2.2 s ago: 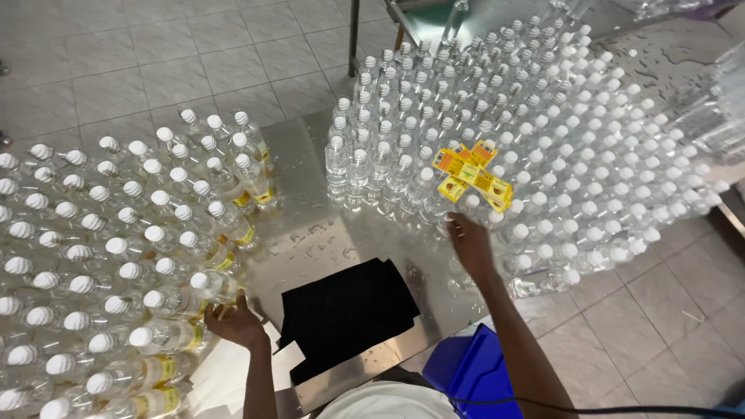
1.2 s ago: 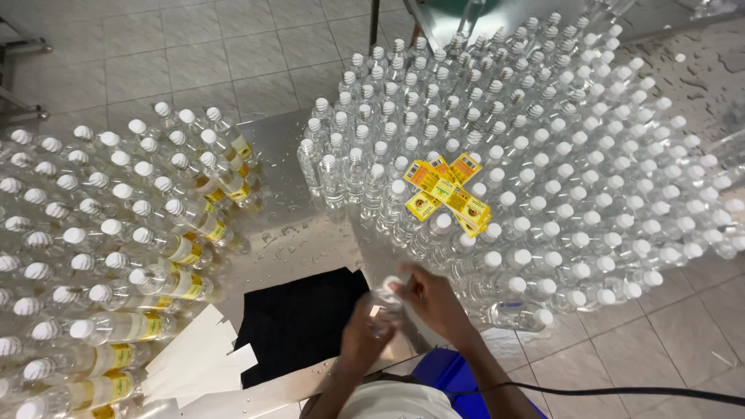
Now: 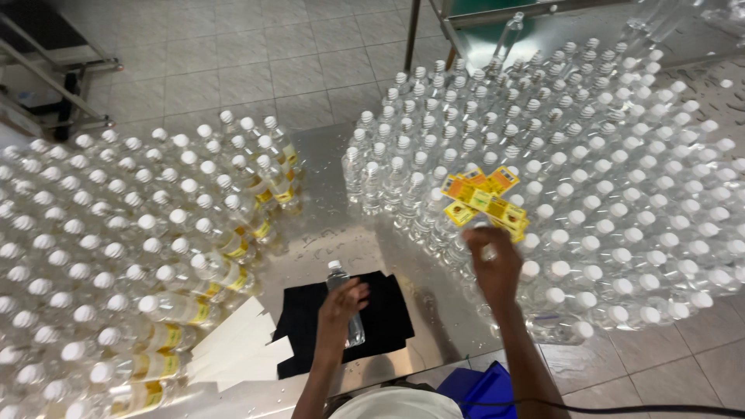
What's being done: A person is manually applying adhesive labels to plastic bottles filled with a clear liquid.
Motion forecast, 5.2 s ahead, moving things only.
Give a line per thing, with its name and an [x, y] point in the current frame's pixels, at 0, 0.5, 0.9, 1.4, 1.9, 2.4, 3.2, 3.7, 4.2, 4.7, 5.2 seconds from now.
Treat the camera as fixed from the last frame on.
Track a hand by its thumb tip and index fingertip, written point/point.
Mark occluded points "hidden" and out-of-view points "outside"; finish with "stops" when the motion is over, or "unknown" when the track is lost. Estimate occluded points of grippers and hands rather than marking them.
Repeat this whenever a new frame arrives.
yellow adhesive label: [415, 240] [325, 303] [300, 314] [279, 329] [317, 314] [301, 332] [334, 321] [336, 320] [366, 326] [377, 327] [350, 313]
left hand: [354, 293]/[355, 279] [303, 292]/[308, 310] [294, 315]/[298, 314] [279, 327]/[286, 318] [308, 345]/[307, 323] [297, 331]/[303, 319] [327, 315]/[330, 306] [322, 300]/[312, 287] [357, 308]/[360, 298] [359, 308]/[366, 306] [274, 324]/[287, 324]
right hand: [471, 238]/[469, 236] [336, 339]/[343, 311] [304, 327]/[304, 301] [288, 341]/[290, 314] [344, 302]/[350, 295] [301, 339]/[299, 315] [352, 306]/[350, 306] [392, 306]/[387, 291] [380, 305]/[374, 301] [382, 312]/[374, 305] [396, 297]/[393, 291]

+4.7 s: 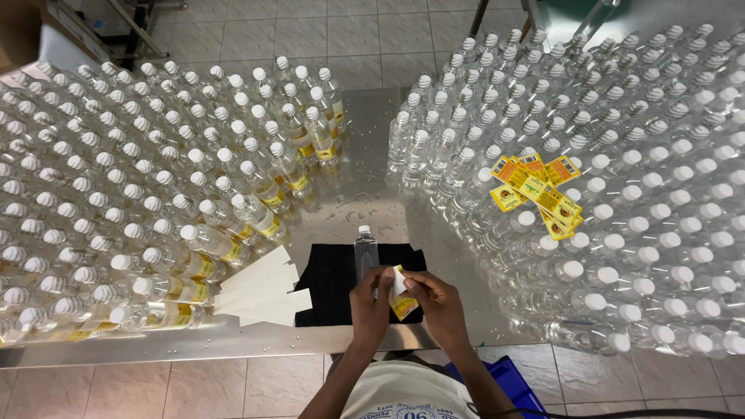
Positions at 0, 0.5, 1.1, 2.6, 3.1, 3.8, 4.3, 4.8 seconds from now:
clear plastic bottle with white cap: [367, 264] [367, 264] [367, 264] [367, 264] [367, 264] [367, 265] [328, 253] [292, 271]
yellow adhesive label: [402, 294] [378, 277] [403, 255] [366, 285] [368, 288] [369, 288] [360, 275] [310, 281]
white backing paper strip: hidden [330, 276] [249, 279] stops
left hand: [386, 273]/[393, 273] [300, 274]/[312, 276] [255, 284]/[234, 277] [356, 287]/[358, 296] [358, 292]/[360, 302] [361, 296]/[355, 296] [344, 284]/[338, 274] [324, 284]/[309, 253]
right hand: [408, 282]/[401, 273] [425, 270]/[422, 263] [417, 258]/[414, 253] [380, 287]/[388, 284] [382, 289]/[389, 286] [365, 303]/[386, 289] [350, 302]/[378, 264] [309, 296]/[309, 260]

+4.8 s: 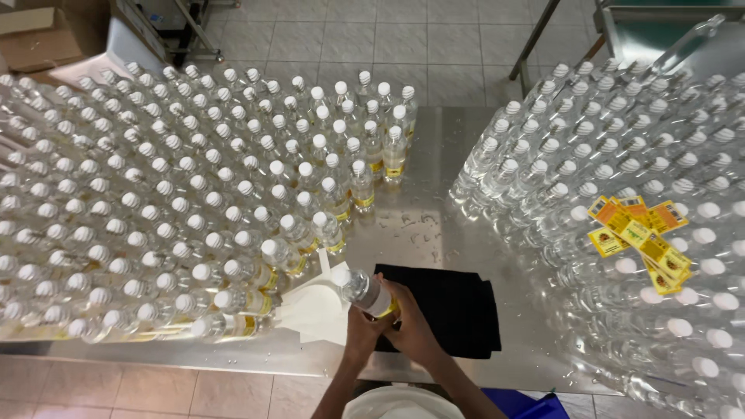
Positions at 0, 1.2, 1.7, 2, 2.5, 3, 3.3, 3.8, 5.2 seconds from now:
clear plastic bottle with white cap: [367, 293] [349, 221] [349, 221] hidden hidden hidden hidden hidden hidden
yellow adhesive label: [381, 304] [332, 232] [332, 232] hidden hidden hidden hidden hidden hidden
stack of yellow labels: [638, 236] [638, 236] [638, 236] [638, 236] [638, 236] [635, 238] [633, 240] [704, 240] outside
bunch of clear unlabeled bottles: hidden [487, 166] [487, 166] [487, 166] [489, 160] [488, 165] [466, 189] [465, 209] [480, 239]
left hand: [400, 311]/[381, 275] [356, 225]/[356, 224] [397, 219]/[398, 214] [438, 141]/[451, 141] [503, 121]/[515, 128] [491, 127]/[516, 144] [456, 153]/[475, 164] [444, 186]/[446, 187] [473, 180]/[470, 171]
right hand: [381, 321]/[384, 284] [455, 187]/[396, 148] unknown

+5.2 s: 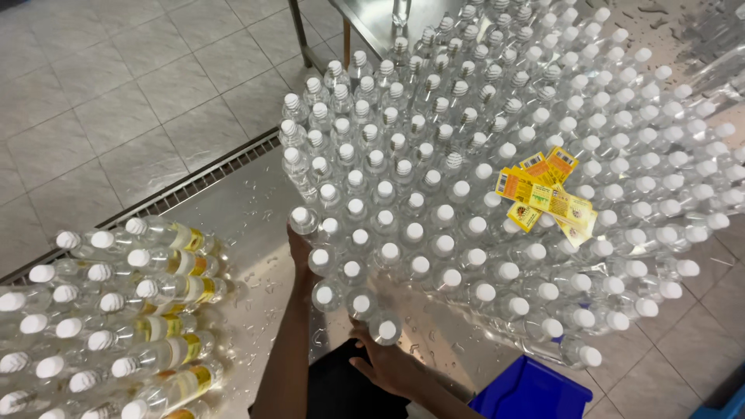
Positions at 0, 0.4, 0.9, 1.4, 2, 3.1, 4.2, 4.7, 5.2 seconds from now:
bunch of clear unlabeled bottles: [341, 289] [350, 290] [389, 311] [415, 319] [457, 330] [475, 339] [475, 339] [475, 339] hidden
small bunch of clear unlabeled bottles: hidden hidden [339, 214] [339, 214] [339, 214] [322, 219] [361, 275] [390, 278] hidden
left hand: [305, 226]/[298, 216] [320, 256]/[294, 250] [357, 288]/[342, 280] [360, 320]/[360, 297] [428, 344]/[401, 318] [296, 193]/[300, 183] [338, 261]/[348, 248] [341, 292]/[331, 269] outside
right hand: [352, 361]/[352, 333] [369, 356]/[376, 317] [374, 356]/[404, 317] [413, 358]/[435, 381] [460, 361]/[459, 376] [401, 372]/[407, 330] [379, 360]/[398, 318] [391, 378]/[393, 341] outside

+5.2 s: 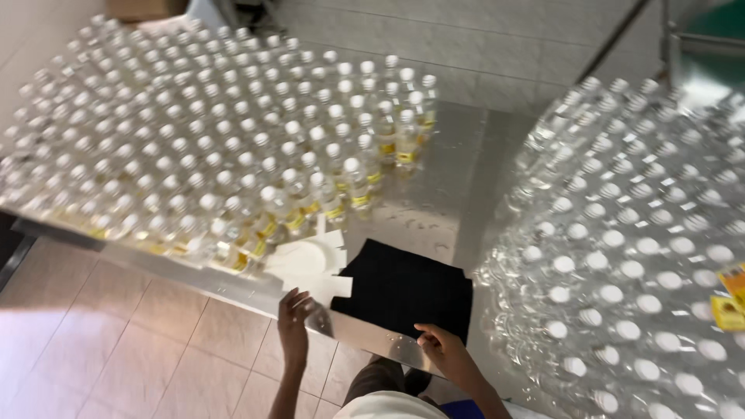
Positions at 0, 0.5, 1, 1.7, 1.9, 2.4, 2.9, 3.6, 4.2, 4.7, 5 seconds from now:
bunch of yellow-labeled bottles: [332, 196] [332, 196] [348, 205] [376, 201] [371, 200] [374, 195] [417, 187] [445, 167] [451, 153] [451, 146] [451, 146]
left hand: [311, 307]/[301, 287] [293, 248]/[272, 236] [331, 217]/[291, 197] [359, 214]/[343, 185] [354, 210]/[342, 185] [365, 211]/[343, 174] [411, 205]/[388, 167] [439, 185]/[414, 168] [424, 178]/[413, 167] [277, 300]/[270, 292] [250, 274]/[229, 274]
right hand: [421, 340]/[415, 327] [373, 271]/[387, 242] [343, 212]/[394, 179] [360, 241]/[376, 223] [362, 245]/[365, 236] [364, 247]/[375, 242] [400, 196]/[451, 168] [446, 175]/[482, 161] [458, 156]/[493, 148] [352, 238]/[349, 232] [305, 283]/[303, 245]

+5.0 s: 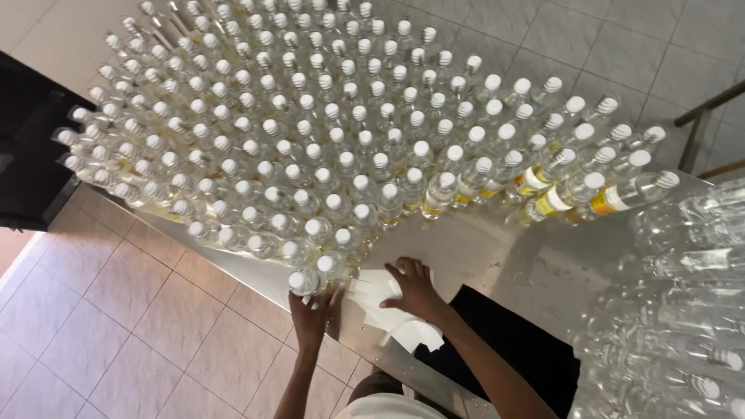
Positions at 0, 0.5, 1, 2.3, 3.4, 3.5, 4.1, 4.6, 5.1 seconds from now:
pile of white backing papers: [392, 307] [381, 324] [399, 318] [399, 318] [399, 318] [399, 318] [371, 317] [417, 360] [417, 360]
black cloth: [503, 353] [503, 353] [503, 353] [503, 353] [503, 353] [506, 357] [492, 353] [507, 372] [507, 372]
small bunch of yellow-labeled bottles: [320, 270] [352, 260] [401, 236] [534, 214] [530, 197] stops
left hand: [334, 292]/[308, 283] [351, 282]/[328, 267] [396, 255]/[355, 225] [517, 236]/[502, 217] [521, 318]/[523, 311] [494, 341]/[502, 327] [388, 330]/[403, 315] [425, 344]/[442, 330] outside
right hand: [383, 306]/[387, 264] [386, 331]/[391, 293] [401, 277]/[433, 238] [542, 234]/[570, 241] outside outside [493, 393]/[501, 367] outside outside

